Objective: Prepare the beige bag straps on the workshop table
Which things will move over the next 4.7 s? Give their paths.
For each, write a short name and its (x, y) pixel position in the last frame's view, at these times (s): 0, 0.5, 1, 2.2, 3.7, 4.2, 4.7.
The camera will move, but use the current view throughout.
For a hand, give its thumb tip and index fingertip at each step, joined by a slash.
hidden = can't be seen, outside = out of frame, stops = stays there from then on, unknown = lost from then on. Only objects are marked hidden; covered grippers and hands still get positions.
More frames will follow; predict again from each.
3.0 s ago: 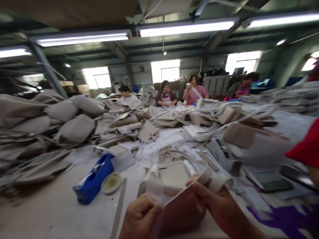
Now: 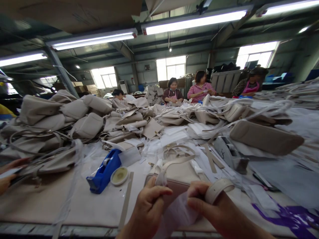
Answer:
beige handbag with straps: (175, 194) (179, 194) (180, 195) (179, 194) (173, 194) (175, 201) (167, 206)
translucent plastic strap sleeve: (174, 214) (164, 223) (164, 227) (164, 226) (177, 230) (161, 223) (155, 223)
left hand: (165, 195)/(173, 191) (178, 201)/(180, 208) (178, 209)/(180, 211) (176, 210)/(177, 214) (180, 227)/(178, 233) (158, 206)/(161, 191) (154, 202)/(163, 207)
right hand: (187, 200)/(193, 208) (201, 177)/(190, 186) (211, 168)/(199, 183) (208, 170)/(199, 185) (187, 165)/(178, 168) (174, 157)/(166, 157) (157, 180)/(146, 180)

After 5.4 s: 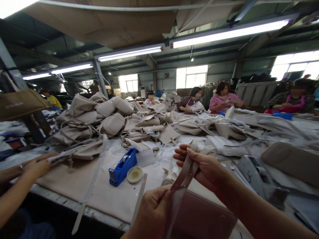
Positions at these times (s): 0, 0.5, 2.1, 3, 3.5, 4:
beige handbag with straps: (197, 209) (189, 210) (196, 195) (190, 186) (196, 171) (199, 173)
translucent plastic strap sleeve: (174, 206) (172, 206) (190, 186) (183, 179) (186, 162) (187, 162)
left hand: (174, 190)/(181, 194) (178, 175)/(181, 187) (196, 157)/(198, 166) (189, 154)/(190, 157) (192, 153)/(190, 159) (188, 152)/(185, 151)
right hand: (186, 151)/(182, 148) (175, 169)/(169, 164) (187, 146)/(187, 147) (186, 146)/(185, 151) (190, 152)/(192, 148) (192, 156)/(191, 154)

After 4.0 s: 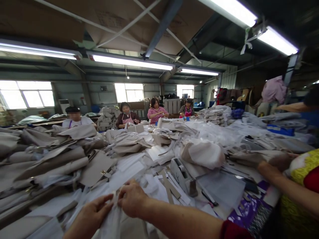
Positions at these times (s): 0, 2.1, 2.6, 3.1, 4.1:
beige handbag with straps: (129, 227) hidden hidden (134, 210) outside
translucent plastic strap sleeve: (111, 220) hidden hidden (129, 202) (129, 232)

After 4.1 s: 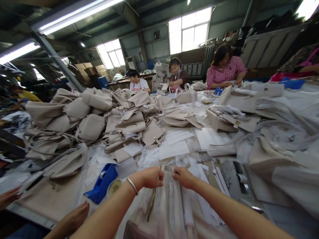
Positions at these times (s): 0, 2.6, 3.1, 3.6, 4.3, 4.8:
beige handbag with straps: (167, 216) (167, 208) (170, 208) (167, 208) (169, 206) (167, 222)
translucent plastic strap sleeve: (170, 204) (167, 197) (172, 201) (169, 200) (170, 195) (167, 208)

